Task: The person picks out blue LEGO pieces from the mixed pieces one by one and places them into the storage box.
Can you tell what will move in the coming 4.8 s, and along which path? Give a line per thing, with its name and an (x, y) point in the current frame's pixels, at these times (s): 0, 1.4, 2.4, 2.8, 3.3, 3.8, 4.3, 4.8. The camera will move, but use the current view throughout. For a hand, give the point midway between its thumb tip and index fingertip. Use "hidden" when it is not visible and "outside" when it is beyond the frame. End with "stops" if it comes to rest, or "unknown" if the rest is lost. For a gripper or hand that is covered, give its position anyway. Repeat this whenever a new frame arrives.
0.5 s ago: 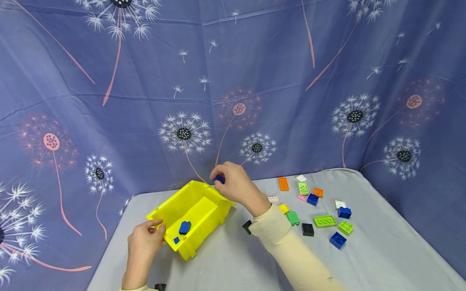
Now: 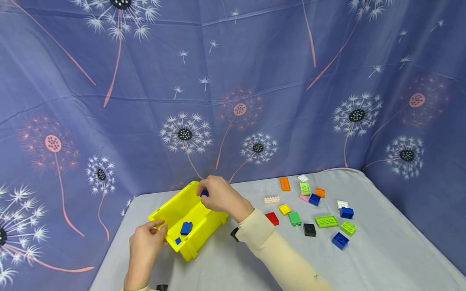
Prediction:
right hand: (203, 198) (198, 216) (207, 200) (229, 191) (266, 180) (301, 171) (317, 178) (316, 196)

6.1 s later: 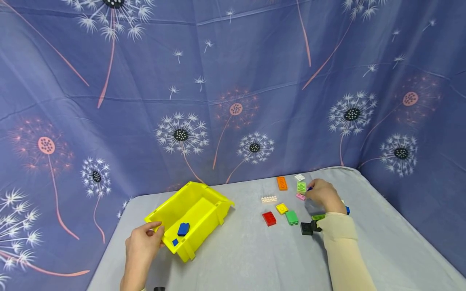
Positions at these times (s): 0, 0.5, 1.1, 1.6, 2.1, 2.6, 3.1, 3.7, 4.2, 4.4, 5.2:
square blue LEGO brick: (310, 188) (312, 177) (297, 171) (269, 165) (239, 165) (219, 174) (201, 184) (192, 205) hidden hidden hidden
right hand: (315, 195) (313, 179) (298, 170) (269, 164) (239, 165) (221, 175) (201, 186) (195, 209) (197, 214) (197, 213) (208, 195)

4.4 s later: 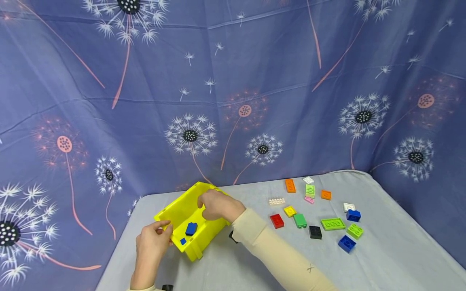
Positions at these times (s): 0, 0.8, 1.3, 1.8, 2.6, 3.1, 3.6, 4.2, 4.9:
blue stepped LEGO brick: (353, 216) (353, 216) (353, 216) (353, 216) (353, 216) (353, 218) (354, 212) (355, 205) (330, 190)
right hand: (205, 213) (216, 195) (261, 180) (316, 182) (360, 203) (358, 216) unknown

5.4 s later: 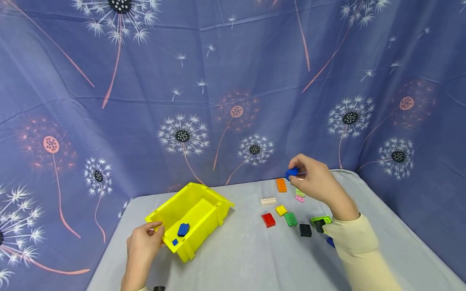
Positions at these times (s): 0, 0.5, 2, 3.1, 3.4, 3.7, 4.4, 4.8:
blue stepped LEGO brick: (292, 173) (257, 167) (180, 206) hidden hidden hidden (183, 231) (183, 231)
right hand: (296, 175) (259, 170) (181, 211) (180, 218) (182, 221) (183, 223) (182, 216) (188, 196)

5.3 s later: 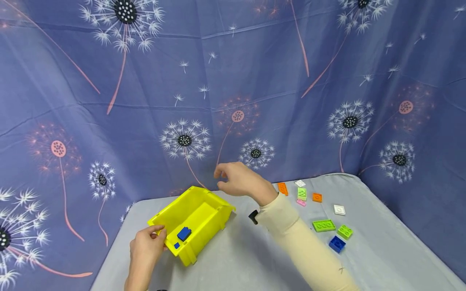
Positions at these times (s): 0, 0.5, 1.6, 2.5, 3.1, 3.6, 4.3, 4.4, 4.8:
square blue LEGO brick: (336, 244) hidden hidden (332, 245) (331, 232) (324, 204) (293, 174) (286, 174) (252, 177)
right hand: (219, 182) (267, 183) (332, 237) (340, 251) (336, 238) (328, 211) (295, 180) (286, 179) (252, 181)

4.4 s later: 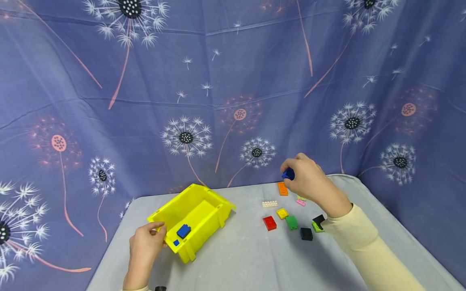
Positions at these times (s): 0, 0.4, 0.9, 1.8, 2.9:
square blue LEGO brick: (288, 174) (254, 176) (211, 182) hidden (175, 224)
right hand: (288, 179) (254, 180) (212, 188) (179, 207) (178, 218)

